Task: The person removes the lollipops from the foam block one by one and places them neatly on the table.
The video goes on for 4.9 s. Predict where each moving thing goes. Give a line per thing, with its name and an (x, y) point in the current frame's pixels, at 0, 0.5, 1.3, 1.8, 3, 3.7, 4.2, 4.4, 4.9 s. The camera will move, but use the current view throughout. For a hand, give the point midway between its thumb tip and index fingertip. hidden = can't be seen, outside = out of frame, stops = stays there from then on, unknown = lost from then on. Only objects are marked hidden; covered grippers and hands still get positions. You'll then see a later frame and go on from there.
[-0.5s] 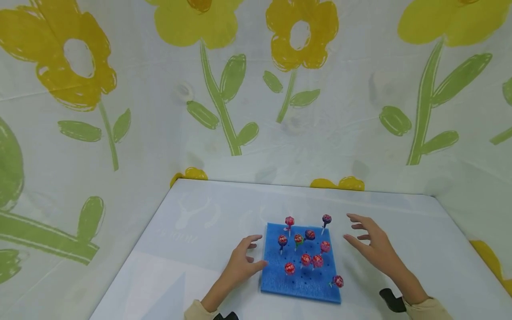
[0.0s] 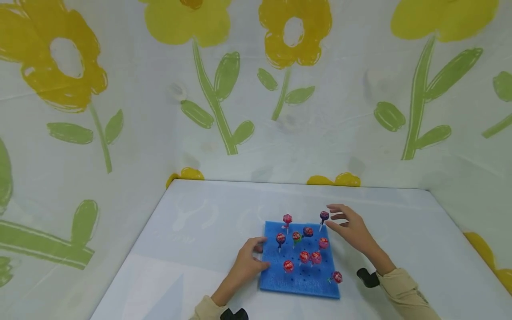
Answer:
dark purple lollipop with white stick: (324, 216) (320, 216) (323, 216) (329, 212) (344, 207) (347, 215) stops
right hand: (326, 215) (317, 217) (321, 216) (326, 211) (341, 207) (344, 213) (343, 214) (342, 215) (342, 218)

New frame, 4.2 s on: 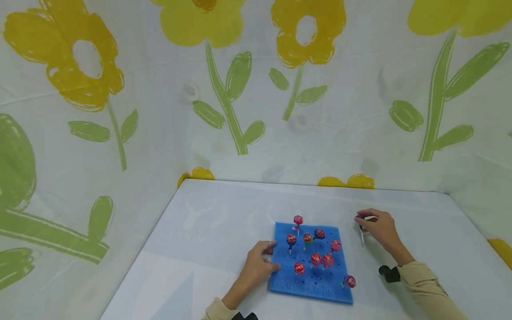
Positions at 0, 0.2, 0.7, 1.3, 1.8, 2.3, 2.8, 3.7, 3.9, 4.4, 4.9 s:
right hand: (357, 217) (355, 217) (354, 221) (355, 222) (356, 220) (357, 217) (355, 223) (357, 255) (357, 260) (351, 274) (345, 280)

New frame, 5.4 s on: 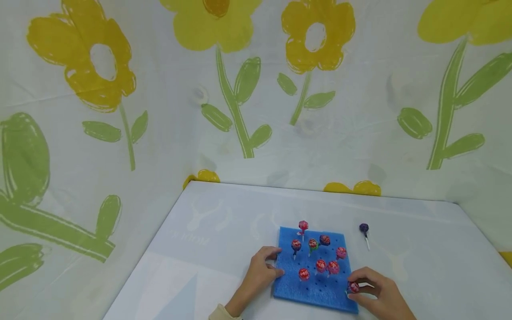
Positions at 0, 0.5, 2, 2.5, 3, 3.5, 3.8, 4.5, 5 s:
purple-pink lollipop with green stick: (354, 288) (351, 283) (379, 250) (387, 239) (388, 227) (389, 223) (387, 222) (379, 222) (377, 225)
right hand: (346, 288) (347, 285) (375, 252) (383, 241) (385, 228) (385, 224) (385, 222) (377, 222) (375, 228)

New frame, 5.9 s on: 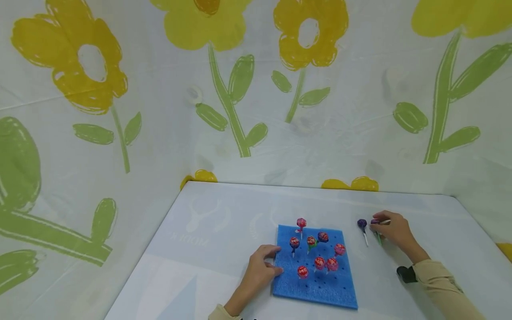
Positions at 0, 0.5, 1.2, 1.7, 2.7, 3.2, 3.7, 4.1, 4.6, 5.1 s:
right hand: (372, 224) (375, 222) (371, 223) (364, 226) (349, 244) (341, 251) (334, 252) (333, 252) (333, 252) (337, 245)

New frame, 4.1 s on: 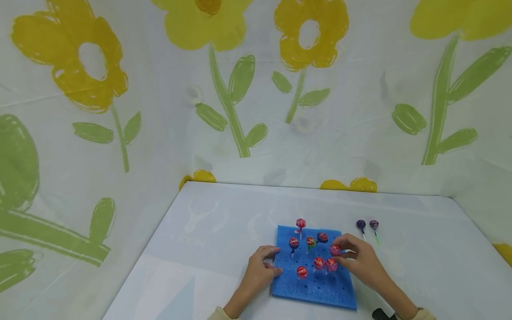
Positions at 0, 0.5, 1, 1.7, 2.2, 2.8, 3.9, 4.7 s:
pink lollipop with white stick: (335, 251) (335, 250) (341, 245) (350, 240) (358, 236) (370, 229) (384, 222) (390, 218)
right hand: (333, 253) (333, 252) (337, 245) (346, 243) (355, 238) (367, 231) (382, 221) (389, 216)

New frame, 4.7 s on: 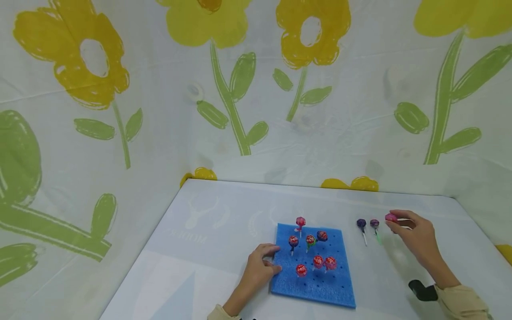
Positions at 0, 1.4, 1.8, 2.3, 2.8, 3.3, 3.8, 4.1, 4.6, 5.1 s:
right hand: (389, 216) (387, 223) (387, 224) (389, 224) (391, 223) (387, 221) (376, 221) (369, 221) (355, 225) (342, 228)

